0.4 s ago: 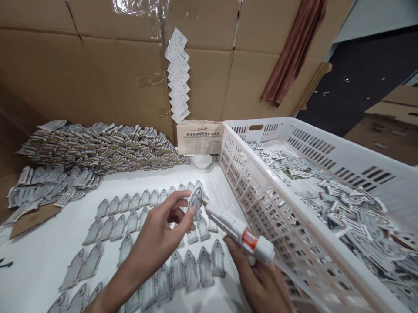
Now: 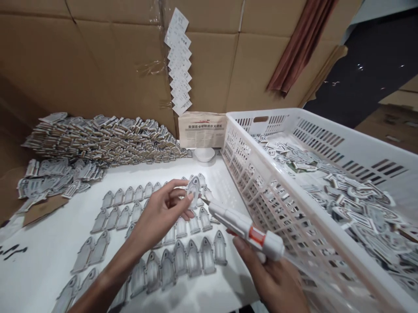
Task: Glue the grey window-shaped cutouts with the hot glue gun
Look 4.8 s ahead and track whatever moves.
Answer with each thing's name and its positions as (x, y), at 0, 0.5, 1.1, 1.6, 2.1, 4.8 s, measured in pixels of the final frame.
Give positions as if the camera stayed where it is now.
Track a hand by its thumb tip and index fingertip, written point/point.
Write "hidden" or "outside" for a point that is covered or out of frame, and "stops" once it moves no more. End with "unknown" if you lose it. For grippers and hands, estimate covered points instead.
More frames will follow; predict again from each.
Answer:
white hot glue gun: (246, 230) (236, 230) (215, 240) (236, 235) (238, 241) (205, 250)
grey window-shaped cutout: (193, 192) (191, 195) (190, 201) (93, 272) (66, 288) (66, 288)
left hand: (196, 193)/(191, 186) (197, 195)/(190, 188) (194, 199)/(189, 192) (115, 241)/(113, 239) (98, 252)/(98, 245) unknown
right hand: (235, 237)/(233, 233) (230, 244)/(228, 233) (221, 254)/(213, 252) (230, 254)/(232, 258) (232, 257)/(231, 262) (199, 271)/(211, 277)

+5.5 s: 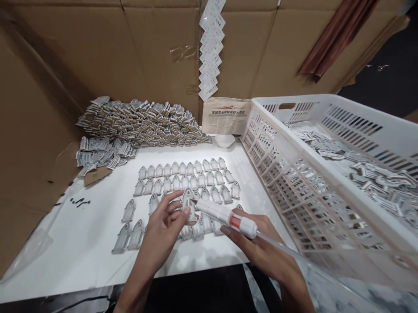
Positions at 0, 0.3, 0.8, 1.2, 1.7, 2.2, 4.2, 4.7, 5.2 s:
white hot glue gun: (226, 217) (225, 216) (215, 225) (218, 227) (214, 227) (212, 230) hidden hidden (263, 195)
grey window-shaped cutout: (189, 205) (189, 205) (185, 203) (180, 203) (180, 204) (178, 206) (143, 208) stops
left hand: (191, 206)/(184, 194) (190, 207)/(184, 194) (187, 209)/(182, 194) (182, 203)/(175, 196) stops
right hand: (221, 224)/(233, 238) (221, 224)/(230, 238) (219, 233)/(227, 242) (215, 235)/(231, 247) (211, 236)/(227, 247) (212, 237)/(224, 248) unknown

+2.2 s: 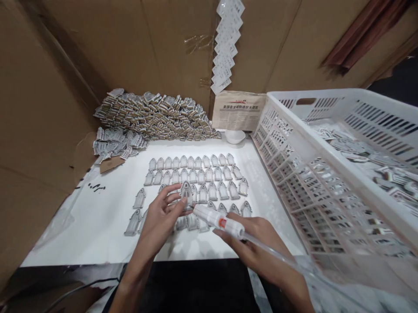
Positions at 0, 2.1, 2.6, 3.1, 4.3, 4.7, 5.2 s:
white hot glue gun: (218, 221) hidden hidden (274, 192) (266, 222) (263, 219) (263, 219)
grey window-shaped cutout: (187, 196) (153, 196) stops

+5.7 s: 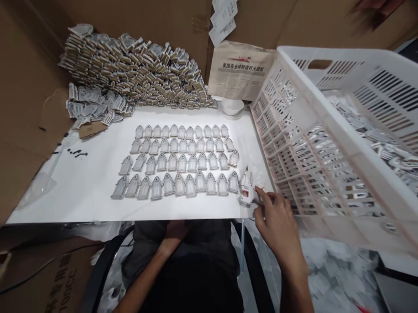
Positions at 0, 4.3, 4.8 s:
left hand: (191, 224)/(188, 216) (192, 228)/(188, 227) (88, 181)/(83, 180)
right hand: (261, 205)/(256, 188) (254, 191)/(253, 181) (250, 190)/(249, 181)

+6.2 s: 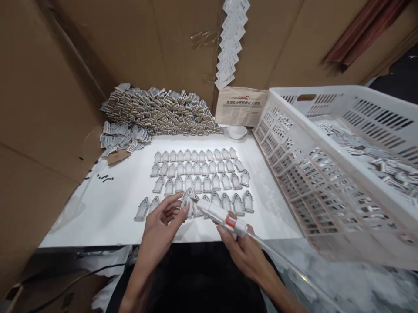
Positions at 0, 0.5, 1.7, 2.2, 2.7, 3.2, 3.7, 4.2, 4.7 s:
white hot glue gun: (222, 217) (217, 218) (205, 232) (222, 221) (242, 206) (261, 192) (227, 206) (205, 218) (202, 241)
grey window-shaped cutout: (187, 202) (186, 205) (176, 208) (146, 189) stops
grey window-shaped cutout: (155, 170) (155, 170) (155, 170) (155, 170) (155, 170) (155, 168) (197, 189) (173, 201) (162, 217)
left hand: (189, 206)/(183, 196) (185, 208)/(180, 198) (177, 208)/(170, 206) (149, 190)/(145, 189) (148, 180)/(144, 182) (158, 167)/(154, 165) (195, 194)/(186, 188) (177, 205)/(171, 197) (166, 213)/(163, 208)
right hand: (218, 229)/(215, 219) (215, 226)/(212, 224) (207, 240)/(206, 240) (227, 228)/(221, 223) unknown

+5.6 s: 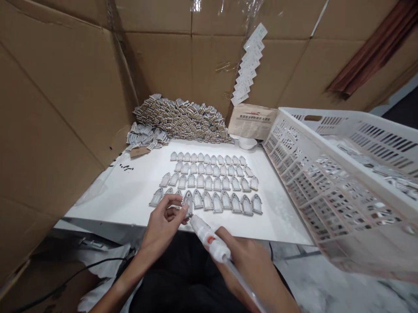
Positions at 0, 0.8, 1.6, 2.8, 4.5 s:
white hot glue gun: (208, 237) (273, 194) (256, 198) (230, 211) (234, 203)
grey window-shaped cutout: (188, 204) (168, 165) hidden (175, 169) hidden
grey window-shaped cutout: (178, 167) (178, 167) (200, 162) (200, 180) (173, 165)
left hand: (188, 205)/(182, 203) (170, 162)/(165, 158) (202, 162)/(194, 160) (203, 191)/(193, 184) (178, 160)/(174, 157)
right hand: (218, 250)/(215, 245) (270, 201)/(266, 207) (259, 207)/(256, 212) (241, 222)/(239, 218) (248, 220)/(242, 210)

